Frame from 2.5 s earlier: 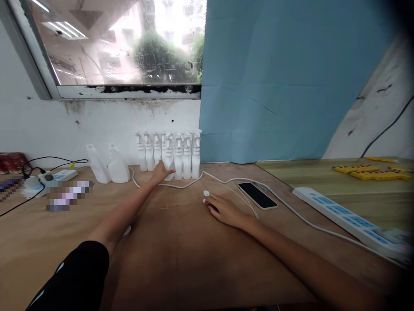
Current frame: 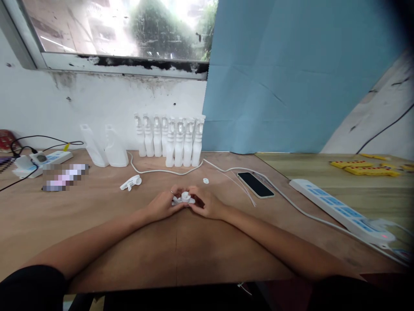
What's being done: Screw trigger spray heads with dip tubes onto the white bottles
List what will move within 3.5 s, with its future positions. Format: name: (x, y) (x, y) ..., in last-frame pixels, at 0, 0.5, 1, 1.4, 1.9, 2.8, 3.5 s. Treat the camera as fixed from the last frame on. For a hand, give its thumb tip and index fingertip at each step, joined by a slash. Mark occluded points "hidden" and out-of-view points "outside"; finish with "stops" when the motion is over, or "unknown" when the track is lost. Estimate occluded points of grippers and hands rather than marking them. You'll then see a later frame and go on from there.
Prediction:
thin white dip tube: (243, 187) (243, 187) (243, 187) (243, 187) (237, 184) (223, 175) (208, 160)
left hand: (187, 204)/(184, 193) (186, 208)/(187, 201) (186, 209)/(186, 201) (186, 208)/(183, 199) (183, 208)/(185, 199) (183, 208)/(186, 193) (183, 208)/(187, 197)
right hand: (191, 205)/(187, 196) (190, 207)/(185, 200) (190, 206)/(186, 201) (190, 207)/(186, 198) (225, 178)/(224, 169) (211, 176)/(207, 168) (191, 184)/(189, 189)

